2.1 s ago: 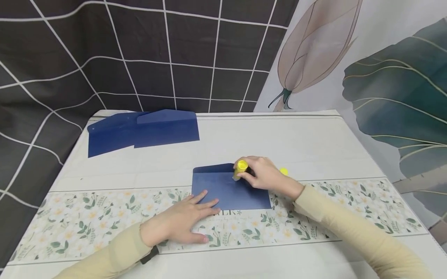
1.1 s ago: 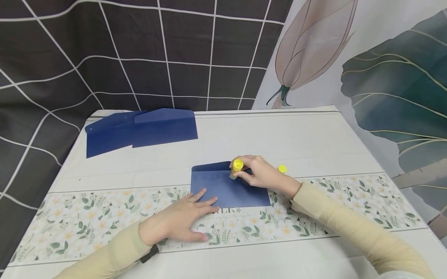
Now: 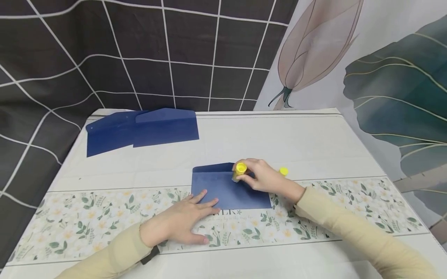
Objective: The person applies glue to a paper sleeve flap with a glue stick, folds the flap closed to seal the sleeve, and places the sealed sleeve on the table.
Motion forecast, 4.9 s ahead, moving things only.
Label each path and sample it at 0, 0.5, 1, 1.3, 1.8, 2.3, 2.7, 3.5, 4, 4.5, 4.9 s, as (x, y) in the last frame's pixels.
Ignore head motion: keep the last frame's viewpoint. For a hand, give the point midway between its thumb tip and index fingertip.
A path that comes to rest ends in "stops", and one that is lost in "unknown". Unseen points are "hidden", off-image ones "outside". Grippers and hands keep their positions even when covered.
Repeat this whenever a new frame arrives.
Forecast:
yellow glue stick: (239, 172) (236, 175) (217, 171) (200, 171) (221, 171) (259, 172) (260, 169) (196, 171) (207, 172) (249, 170) (268, 169)
right hand: (237, 175) (233, 178) (214, 175) (199, 175) (218, 175) (257, 174) (257, 172) (195, 175) (205, 174) (246, 172) (266, 171)

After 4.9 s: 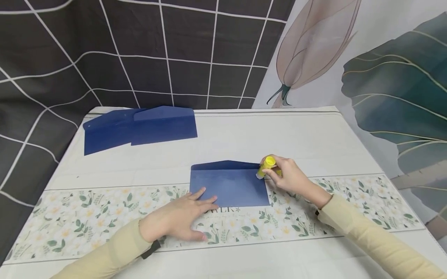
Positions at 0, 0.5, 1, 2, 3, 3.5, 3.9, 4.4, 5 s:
yellow glue stick: (266, 167) (275, 158) (271, 145) (243, 135) (234, 156) (233, 162) (234, 164) stops
left hand: (216, 223) (215, 220) (209, 204) (230, 173) (232, 190) (236, 194) (236, 195) (235, 197) (232, 198)
right hand: (264, 169) (278, 156) (279, 144) (249, 137) (240, 157) (240, 163) (240, 165) (239, 167) (239, 169)

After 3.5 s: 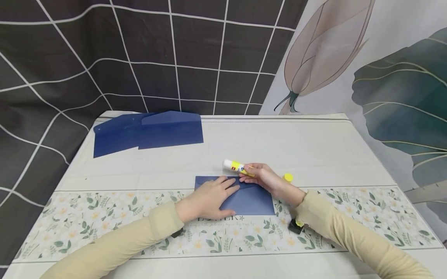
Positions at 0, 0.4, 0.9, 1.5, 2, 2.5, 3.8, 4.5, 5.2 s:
left hand: (241, 201) (240, 202) (240, 204) (236, 205) (228, 203) (221, 202) (214, 196) (216, 194) (244, 203)

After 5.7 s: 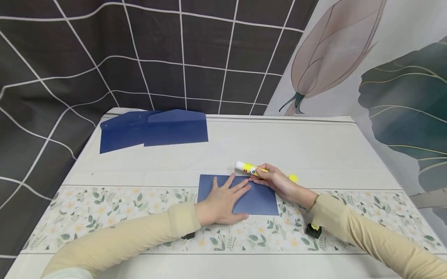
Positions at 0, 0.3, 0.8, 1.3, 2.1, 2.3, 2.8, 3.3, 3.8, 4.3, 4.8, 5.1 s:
yellow glue stick: (251, 169) (253, 166) (254, 168) (255, 166) (259, 160) (259, 160) (262, 160) (267, 159) (272, 159) (274, 159) (276, 159) (273, 162)
blue paper envelope: (238, 195) (238, 195) (239, 195) (238, 195) (237, 194) (237, 194) (235, 198) (212, 198) (165, 205) (139, 206) stops
left hand: (253, 202) (248, 199) (240, 200) (225, 195) (221, 188) (220, 187) (219, 184) (195, 179) (154, 184) (128, 188) (126, 185) (128, 169)
right hand: (258, 171) (259, 169) (260, 171) (261, 169) (266, 164) (267, 164) (268, 163) (273, 162) (279, 162) stops

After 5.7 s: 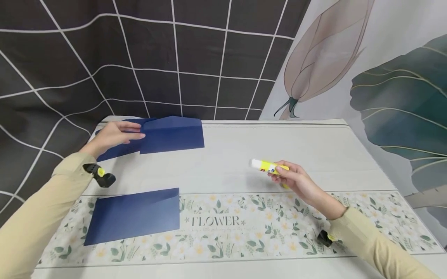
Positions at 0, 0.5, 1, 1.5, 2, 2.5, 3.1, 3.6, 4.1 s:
yellow glue stick: (269, 167) (271, 167) (270, 168) (270, 169) (272, 169) (272, 169) (277, 168) (280, 167) (280, 168)
blue paper envelope: (172, 135) (172, 135) (172, 135) (172, 136) (173, 137) (175, 135) (199, 145) (221, 172) (232, 191)
left hand: (143, 131) (145, 121) (145, 125) (145, 129) (143, 129) (147, 122) (171, 127) (193, 148) (203, 167)
right hand: (277, 170) (278, 169) (277, 170) (278, 172) (279, 171) (279, 172) (284, 171) stops

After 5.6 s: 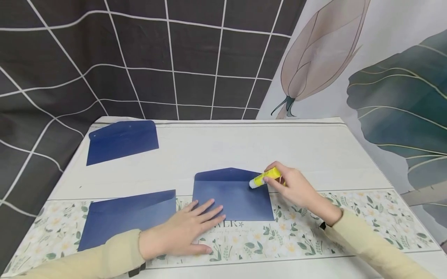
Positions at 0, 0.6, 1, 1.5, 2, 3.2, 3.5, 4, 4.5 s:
yellow glue stick: (265, 178) (259, 181) (248, 179) (266, 183) (236, 181) (201, 181) (209, 180) (214, 183) (202, 180)
right hand: (268, 177) (259, 183) (250, 181) (266, 184) (236, 184) (203, 183) (208, 182) (214, 184) (203, 182)

